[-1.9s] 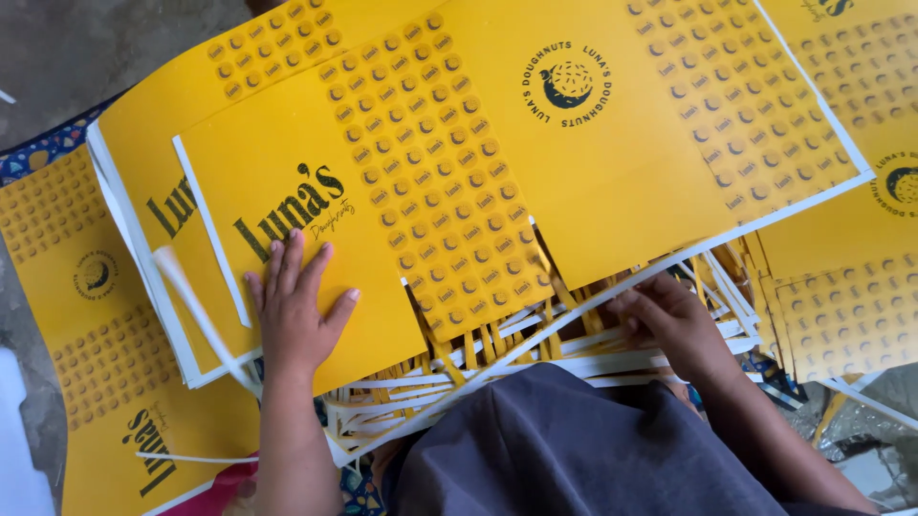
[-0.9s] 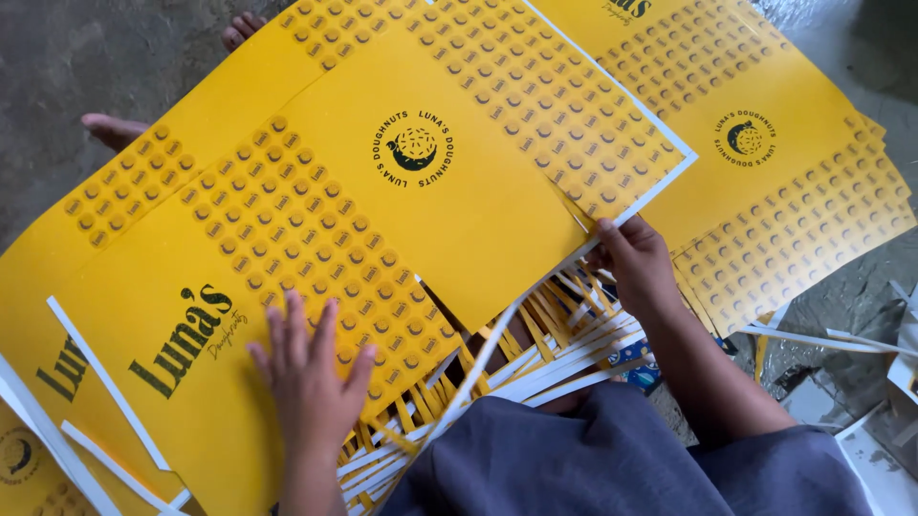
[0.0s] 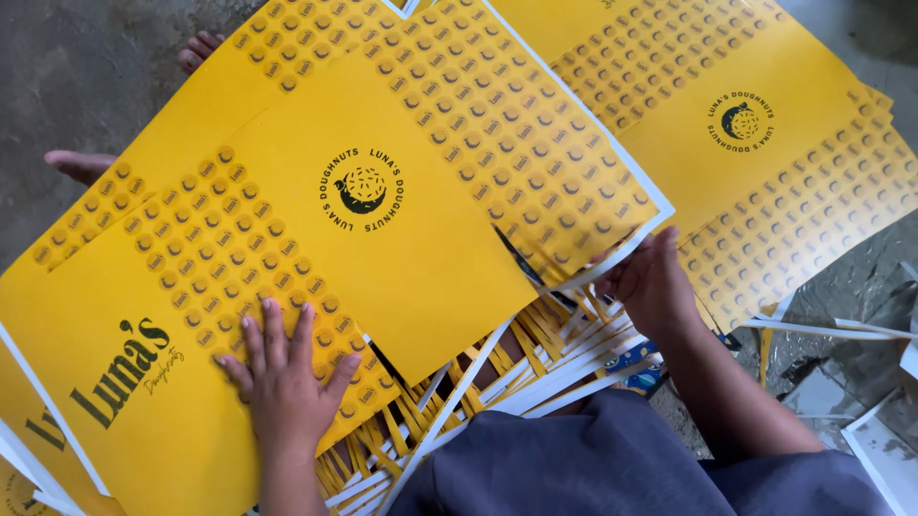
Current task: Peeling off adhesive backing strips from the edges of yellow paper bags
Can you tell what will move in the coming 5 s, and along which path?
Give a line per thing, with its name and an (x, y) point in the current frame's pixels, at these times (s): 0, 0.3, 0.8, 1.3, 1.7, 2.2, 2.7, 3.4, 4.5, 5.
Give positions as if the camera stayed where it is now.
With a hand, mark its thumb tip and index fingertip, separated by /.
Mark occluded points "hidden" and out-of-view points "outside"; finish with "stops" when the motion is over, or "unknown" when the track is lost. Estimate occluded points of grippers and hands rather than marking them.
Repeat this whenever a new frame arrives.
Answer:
yellow Luna's printed paper sheet: (316, 251) (314, 260) (305, 266) (303, 267) (301, 265) (304, 265) (300, 264) stops
long white paper edge strip: (617, 258) (627, 274) (634, 266) (648, 262) (630, 255) (619, 261) (615, 251) (628, 276) (633, 276) (656, 294)
left hand: (354, 359)/(308, 308) (342, 369)/(300, 315) (329, 375)/(285, 320) (328, 375)/(285, 321) (316, 383)/(279, 321) stops
right hand: (668, 233)/(607, 236) (631, 250)/(625, 270) (632, 259)/(609, 289) (645, 254)/(629, 270) (634, 258)/(626, 263) (621, 261)/(616, 249) (612, 238)/(609, 244) (626, 224)/(613, 233) (601, 203)/(603, 214) (600, 173)/(589, 172)

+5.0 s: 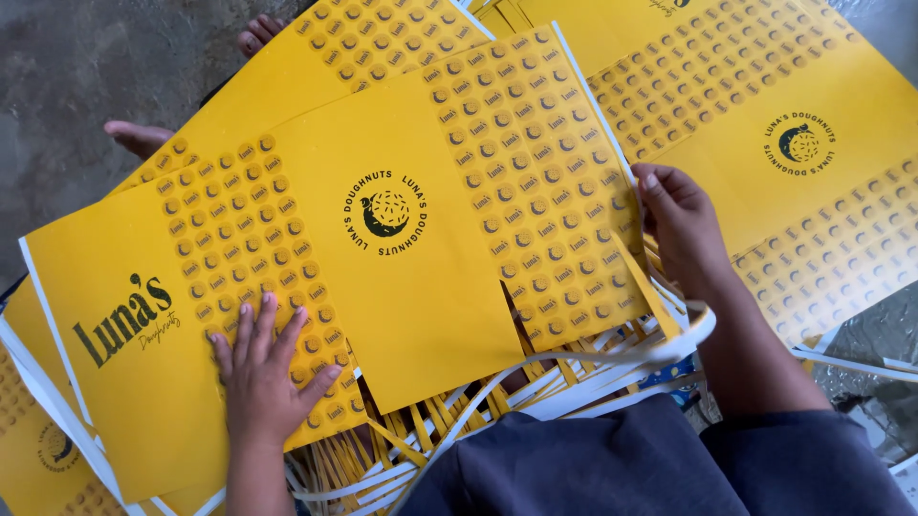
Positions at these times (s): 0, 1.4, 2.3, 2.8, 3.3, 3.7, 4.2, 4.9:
yellow Luna's printed paper sheet: (326, 254) (329, 263) (323, 305) (331, 313) (331, 313) (334, 315) (344, 310) (309, 286)
long white paper edge strip: (696, 308) (701, 312) (643, 286) (644, 295) (635, 265) (632, 264) (639, 263) (606, 343)
left hand: (336, 369)/(303, 311) (336, 374)/(305, 315) (308, 410)/(294, 362) (309, 409)/(296, 364) (309, 410)/(298, 363) (311, 411)/(298, 365) (318, 406)/(305, 360) (300, 383)/(273, 346)
right hand: (643, 177)/(632, 176) (624, 148)/(615, 158) (617, 173)/(610, 169) (621, 175)/(614, 164) (612, 136)/(599, 134) (623, 121)/(623, 133) (611, 113)/(607, 130) (634, 248)/(630, 189)

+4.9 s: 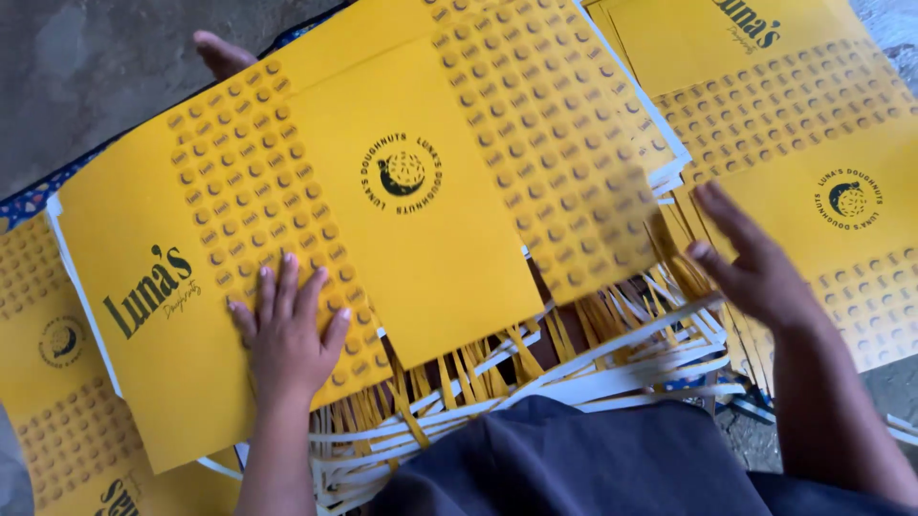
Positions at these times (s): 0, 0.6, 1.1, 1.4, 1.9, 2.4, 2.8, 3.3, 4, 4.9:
yellow Luna's printed paper sheet: (351, 229) (345, 229) (332, 244) (448, 218) (824, 244) (862, 184) (914, 182) (587, 195) stops
left hand: (345, 313)/(324, 272) (335, 315)/(314, 278) (334, 322)/(312, 279) (426, 284)/(416, 237) (699, 300)/(729, 273) (707, 311)/(723, 290) (676, 322)/(693, 300) (402, 327)/(390, 297) (335, 353)/(306, 326) (324, 358)/(302, 327)
right hand: (695, 247)/(703, 191) (627, 308)/(654, 264) (663, 196)/(666, 185) (751, 259)/(759, 241) (879, 414)/(877, 414) (817, 394)/(814, 396) (803, 373)/(866, 404) (792, 270)/(870, 265) (402, 311)/(383, 268) (396, 331)/(380, 272)

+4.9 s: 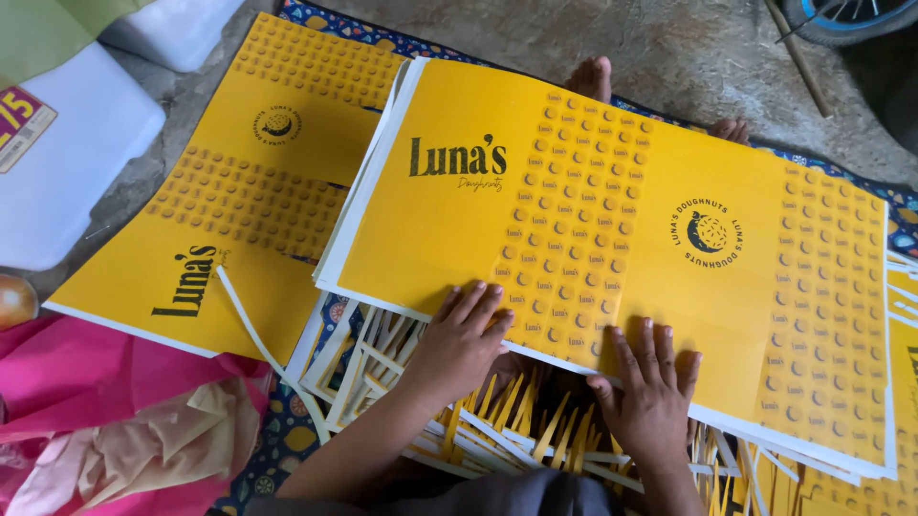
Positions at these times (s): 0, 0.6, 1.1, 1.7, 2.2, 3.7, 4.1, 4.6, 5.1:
yellow Luna's printed paper sheet: (631, 258) (628, 249) (672, 265) (775, 325) (770, 333) (780, 337) (787, 335) (798, 353) (806, 360)
long white paper edge strip: (373, 172) (351, 149) (400, 243) (532, 344) (529, 350) (529, 329) (532, 335) (526, 369) (529, 382)
left hand: (506, 348)/(511, 310) (539, 316)/(529, 323) (389, 300)/(404, 261) (520, 382)/(526, 361) (528, 361)/(507, 307) (530, 340)/(521, 295) (523, 338)/(521, 310) (527, 381)/(507, 340) (531, 385)/(524, 400)
right hand: (588, 382)/(612, 328) (636, 360)/(624, 348) (731, 406)/(725, 401) (600, 379)/(611, 331) (611, 389)/(606, 361) (594, 374)/(609, 329) (593, 371)/(609, 328) (599, 352)/(619, 315) (600, 355)/(619, 315)

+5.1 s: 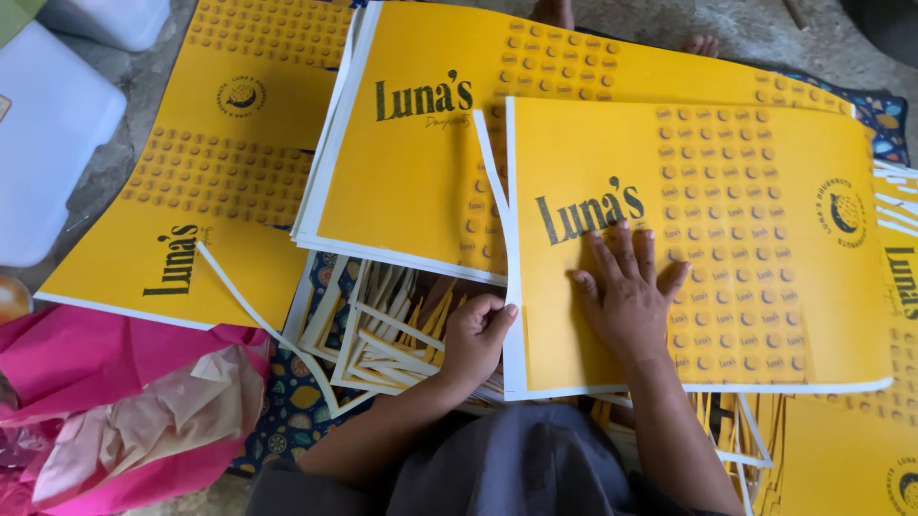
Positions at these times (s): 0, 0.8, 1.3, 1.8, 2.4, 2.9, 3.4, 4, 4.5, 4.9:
yellow Luna's printed paper sheet: (767, 244) (780, 275) (794, 289) (808, 281) (780, 260) (745, 251) (742, 249) (752, 255) (743, 260) (744, 256)
long white paper edge strip: (514, 308) (499, 341) (484, 346) (639, 385) (613, 384) (648, 376) (671, 387) (668, 409) (637, 385) (613, 399)
left hand: (512, 305)/(506, 320) (513, 358)/(503, 332) (476, 355)/(430, 302) (643, 321)/(651, 267) (605, 306)/(605, 256) (568, 295)/(571, 247) (557, 290)/(556, 245) (545, 288)/(549, 246) stops
right hand: (576, 270)/(593, 232) (589, 280)/(605, 244) (612, 304)/(606, 282) (642, 379)/(620, 389) (616, 369)/(597, 392) (693, 393)/(660, 378) (693, 393)/(679, 399) (673, 406)/(656, 427) (641, 380)/(621, 390) (605, 392)/(594, 402)

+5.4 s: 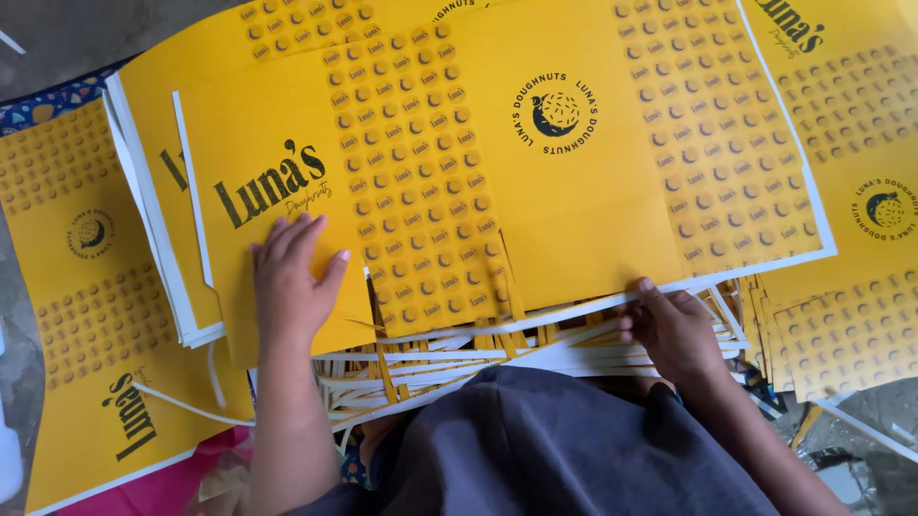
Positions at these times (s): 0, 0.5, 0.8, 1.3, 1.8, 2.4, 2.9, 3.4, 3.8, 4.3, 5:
yellow Luna's printed paper sheet: (480, 169) (470, 169) (472, 170) (464, 169) stops
long white paper edge strip: (624, 300) (610, 319) (638, 309) (637, 310) (631, 311) (648, 308) (653, 309) (659, 324) (654, 319) (689, 307) (684, 318)
left hand: (346, 255)/(326, 220) (486, 231)/(471, 187) (484, 228)/(469, 188) (480, 229)/(467, 190) (477, 228)/(464, 188) stops
right hand: (643, 282)/(635, 299) (619, 306)/(613, 325) (648, 289)/(633, 324) (646, 301)/(640, 321) (634, 302)/(629, 329) (664, 296)/(657, 301) (659, 295)/(653, 318) (662, 310)/(655, 319) (659, 313)/(651, 316) (701, 309)/(689, 312) (695, 311)/(691, 318)

